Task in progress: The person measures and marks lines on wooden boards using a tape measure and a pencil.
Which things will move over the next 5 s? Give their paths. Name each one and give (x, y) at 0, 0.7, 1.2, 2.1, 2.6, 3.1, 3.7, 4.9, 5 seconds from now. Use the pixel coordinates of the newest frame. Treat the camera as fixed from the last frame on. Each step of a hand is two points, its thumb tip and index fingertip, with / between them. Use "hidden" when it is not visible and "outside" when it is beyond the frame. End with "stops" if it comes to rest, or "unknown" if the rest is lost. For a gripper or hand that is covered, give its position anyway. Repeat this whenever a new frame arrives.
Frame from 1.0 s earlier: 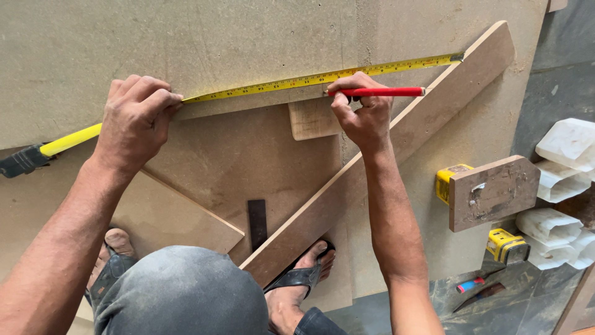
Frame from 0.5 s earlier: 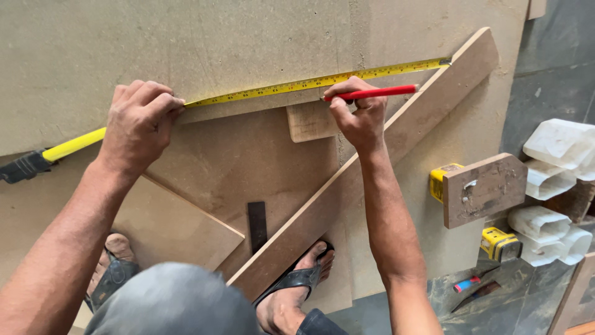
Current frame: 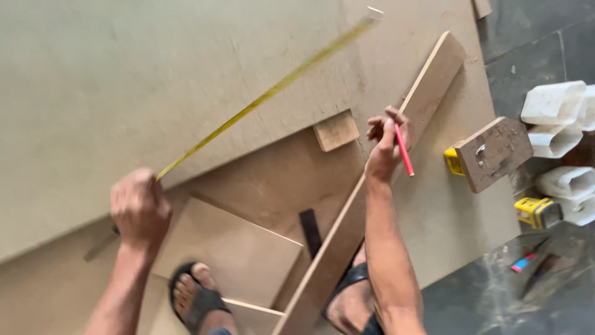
yellow and black tape measure: (121, 223) (160, 218) (168, 224) (151, 235) (92, 203) stops
red pencil: (403, 149) (344, 151) (317, 131) (372, 201) (360, 206) (314, 110) (341, 168) (349, 170) (349, 170)
long brown wooden strip: (358, 209) (358, 209) (358, 209) (358, 209) (365, 195) (291, 92) (291, 63) (309, 52) (307, 48)
left hand: (155, 179)/(153, 173) (116, 201)/(120, 197) (123, 200)/(131, 191) (126, 193)/(93, 179) (158, 165)/(139, 146) (286, 155)/(279, 140) (275, 79)/(268, 93) (278, 38)/outside (278, 38)/(267, 1)
right hand: (391, 120)/(387, 111) (331, 126)/(326, 116) (300, 108)/(293, 100) (371, 184)/(390, 179) (341, 197)/(378, 192) (300, 103)/(331, 83) (337, 144)/(337, 146) (340, 148)/(344, 142) (339, 148)/(344, 142)

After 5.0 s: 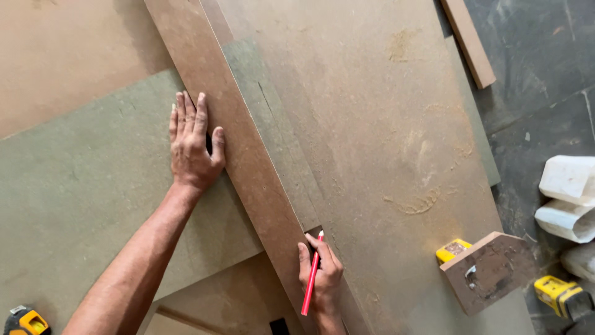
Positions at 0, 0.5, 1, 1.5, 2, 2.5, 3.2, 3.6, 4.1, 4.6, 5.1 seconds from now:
red pencil: (311, 274) (317, 271) (320, 269) (322, 269) (324, 269) (323, 271) (359, 253) (329, 210) (328, 204) (305, 164) (282, 124)
long brown wooden strip: (244, 149) (250, 164) (258, 181) (264, 187) (265, 188) (262, 185) (263, 183) (271, 194) (268, 175) (235, 148) (232, 156)
left hand: (218, 130)/(197, 95) (218, 133)/(198, 101) (217, 134)/(200, 110) (219, 138)/(211, 120) (220, 142)/(205, 123) (221, 144)/(201, 122) (239, 146)/(222, 122) (290, 204)/(254, 141) (291, 195)/(257, 135) (290, 201)/(259, 140) (292, 195)/(258, 135)
right hand: (301, 244)/(310, 235) (305, 243)/(311, 233) (310, 243)/(313, 232) (313, 244)/(315, 232) (314, 243)/(315, 232) (313, 246)/(315, 234) (346, 230)/(347, 219) (315, 213)/(310, 206) (311, 203)/(306, 196) unknown

